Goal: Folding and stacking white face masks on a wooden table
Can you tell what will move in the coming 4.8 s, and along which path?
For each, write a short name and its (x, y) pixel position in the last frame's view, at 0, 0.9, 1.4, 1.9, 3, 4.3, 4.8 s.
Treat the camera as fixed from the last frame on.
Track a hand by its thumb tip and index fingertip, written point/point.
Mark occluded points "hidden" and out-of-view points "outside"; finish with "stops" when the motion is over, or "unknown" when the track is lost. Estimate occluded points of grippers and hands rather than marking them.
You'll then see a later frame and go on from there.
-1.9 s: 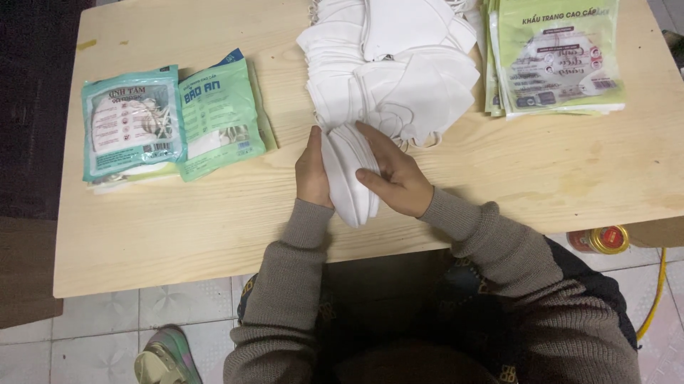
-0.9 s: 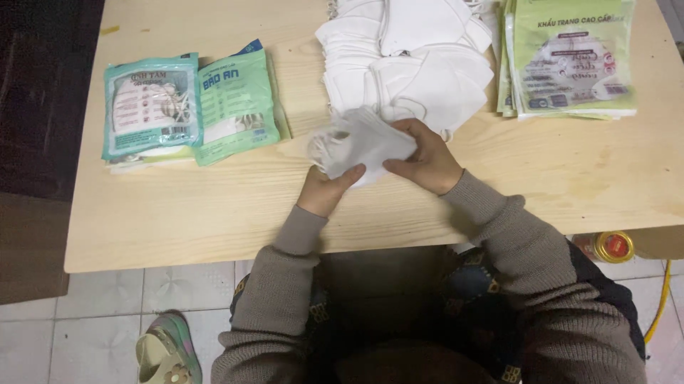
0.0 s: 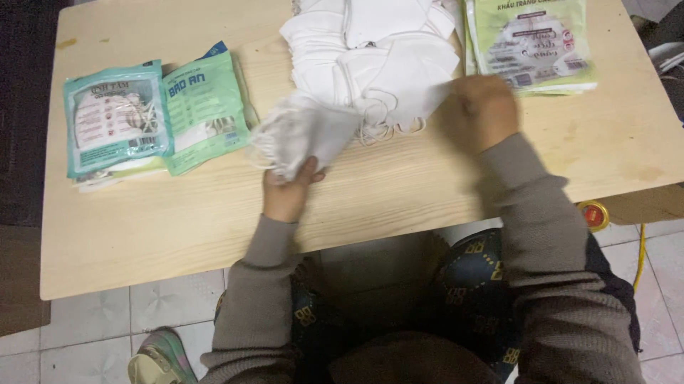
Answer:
stack of white face masks: (310, 135) (253, 136) (243, 138) (227, 142) (372, 181) (371, 171) (362, 184)
light green mask pouch: (531, 35) (534, 37) (533, 35) (442, 109) (291, 198) (298, 190) (289, 195)
left hand: (313, 159)/(303, 144) (274, 161)/(252, 139) (263, 164)/(243, 142) (248, 167)/(225, 145) (363, 200)/(367, 180) (331, 187)/(315, 160) (332, 190)/(319, 157)
right hand: (465, 103)/(465, 110) (518, 101)/(509, 83) (501, 82)/(525, 83) (437, 105)/(435, 64) (376, 183)/(364, 170) (372, 178)/(370, 163) (362, 192)/(364, 179)

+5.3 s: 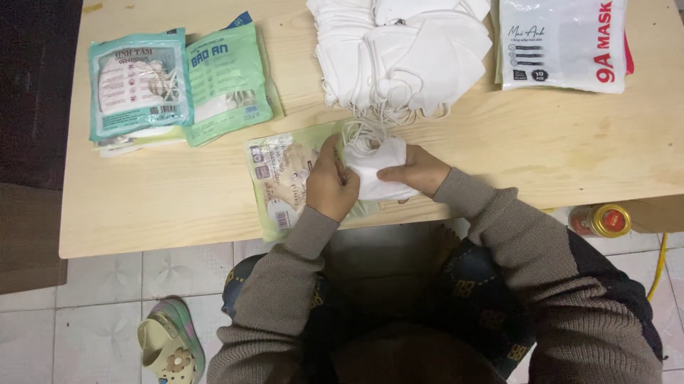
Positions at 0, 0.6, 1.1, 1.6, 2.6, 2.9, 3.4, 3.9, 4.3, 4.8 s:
stack of white face masks: (375, 167) (370, 164) (367, 163) (370, 170) (331, 187) (324, 182) (308, 192) (308, 187) (315, 188) (316, 187)
light green mask pouch: (305, 179) (297, 178) (297, 178) (296, 180) (310, 188) (318, 181) (325, 183) (328, 181) (332, 184) (331, 188)
left hand: (347, 172)/(334, 136) (348, 172)/(338, 136) (346, 171)/(334, 137) (353, 171)/(347, 136) (363, 176)/(357, 147) (359, 171)/(353, 143) (368, 172)/(362, 148) (368, 172)/(361, 149) (391, 219)/(374, 178) (380, 228)/(379, 191)
right hand: (371, 172)/(374, 159) (360, 173)/(365, 160) (361, 167)/(361, 147) (361, 168)/(362, 156) (361, 181)/(350, 171) (357, 175)/(352, 161) (358, 180)/(358, 177) (362, 180)/(352, 183) (384, 149)/(372, 149) (367, 163)/(359, 158)

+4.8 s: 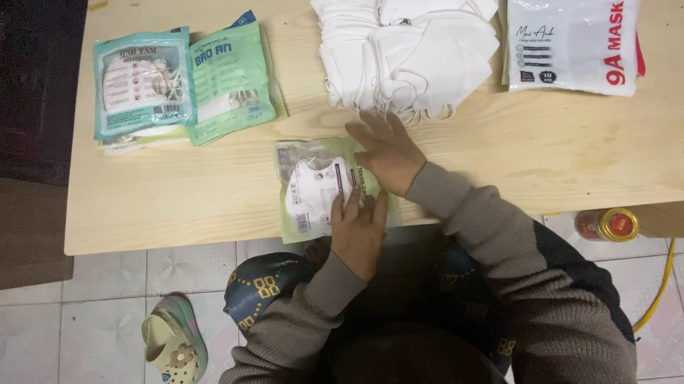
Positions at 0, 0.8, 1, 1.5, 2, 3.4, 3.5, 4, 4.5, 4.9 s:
stack of white face masks: (317, 187) (317, 187) (317, 187) (322, 190) (319, 178) (304, 30) (293, 34) (178, 75) stops
light green mask pouch: (333, 188) (335, 188) (335, 188) (340, 188) (331, 180) (304, 19) (293, 24) (184, 69) stops
white folded face mask: hidden hidden hidden hidden hidden hidden hidden (471, 71) (471, 71) (410, 73)
left hand: (382, 229)/(381, 192) (382, 227)/(380, 197) (384, 227)/(379, 203) (380, 226)/(383, 204) (355, 207)/(358, 191) (215, 126)/(174, 122) (214, 127)/(175, 123) (219, 131)/(181, 124) (309, 109)/(312, 101) (329, 111)/(333, 107)
right hand: (370, 164)/(362, 158) (378, 189)/(369, 183) (386, 198)/(372, 193) (412, 155)/(393, 150) (407, 156)/(397, 124) (343, 30)/(345, 24) (331, 34)/(334, 30) (331, 60)/(340, 49) (423, 74)/(426, 54) (417, 85)/(437, 40)

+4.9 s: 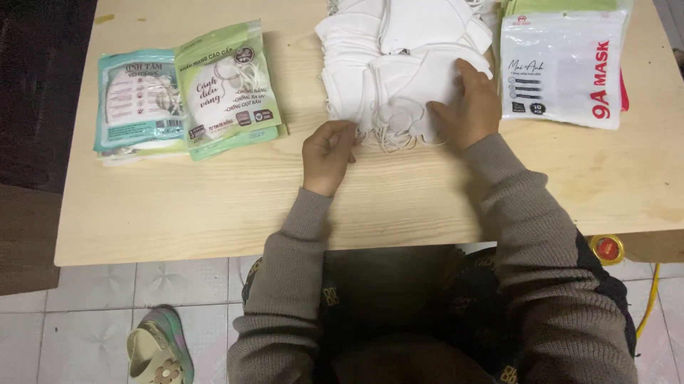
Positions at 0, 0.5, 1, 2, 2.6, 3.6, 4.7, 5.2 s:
white folded face mask: (430, 94) (419, 105) (404, 117) (371, 167) (357, 164) hidden hidden hidden
white folded face mask: hidden hidden hidden (412, 97) (399, 168) (371, 164) (356, 163) hidden
white folded face mask: hidden hidden hidden hidden (419, 92) (419, 92) (403, 151) (382, 171)
left hand: (351, 128)/(356, 125) (345, 142)/(351, 138) (350, 144)/(351, 132) (353, 153)/(360, 142) (347, 146)/(356, 143) (351, 149)/(358, 140) (340, 146)/(347, 137) (347, 144)/(353, 135)
right hand: (435, 106)/(458, 64) (432, 107)/(448, 83) (416, 114)/(417, 107) (410, 106)/(412, 94) (395, 150)/(390, 139) (391, 110)/(391, 102) (401, 120)/(399, 111) (378, 145)/(377, 138)

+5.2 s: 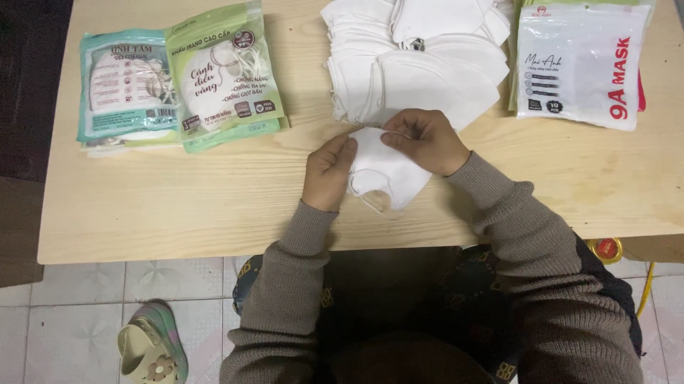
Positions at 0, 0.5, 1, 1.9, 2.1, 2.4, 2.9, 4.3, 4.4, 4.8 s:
white folded face mask: (389, 166) (375, 159) (376, 159) (375, 160) (374, 160) (374, 160) (374, 160) hidden hidden hidden
white folded face mask: (436, 87) (436, 87) (436, 87) (422, 88) (421, 88) (421, 88) (416, 108) (390, 165) stops
right hand: (386, 139)/(385, 132) (402, 98)/(407, 83) (412, 95)/(419, 75) (419, 100)/(419, 83) (417, 99)/(417, 78) (417, 100)/(417, 80) (430, 86)/(432, 85) (411, 101)/(419, 78) (416, 102)/(425, 74) (423, 98)/(432, 93)

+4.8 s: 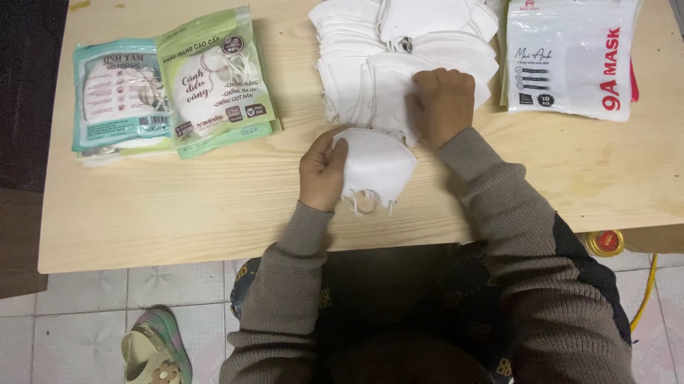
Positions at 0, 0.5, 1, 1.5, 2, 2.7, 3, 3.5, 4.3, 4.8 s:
white folded face mask: (411, 90) (407, 110) (376, 161) (373, 160) (372, 161) (371, 163) hidden hidden hidden hidden
white folded face mask: hidden hidden (419, 89) (419, 89) (413, 92) (406, 91) (382, 153) (372, 160) (374, 160) (367, 169)
white folded face mask: hidden hidden hidden hidden hidden hidden (421, 88) (421, 88) (411, 95) (399, 119)
left hand: (343, 142)/(348, 129) (340, 141)/(335, 157) (332, 137)/(342, 130) (345, 143)/(348, 128) (346, 144)/(352, 139) (343, 143)/(349, 147) (335, 144)/(340, 138) (329, 136)/(340, 131) (340, 150)/(332, 118) (338, 139)/(348, 137)
right hand: (413, 97)/(421, 91) (421, 87)/(423, 84) (377, 136)/(378, 131) (408, 99)/(415, 78) (416, 100)/(423, 91) (441, 68)/(443, 73) (400, 122)/(396, 117) (388, 132)/(385, 129) (411, 107)/(412, 98) (411, 107)/(416, 104)

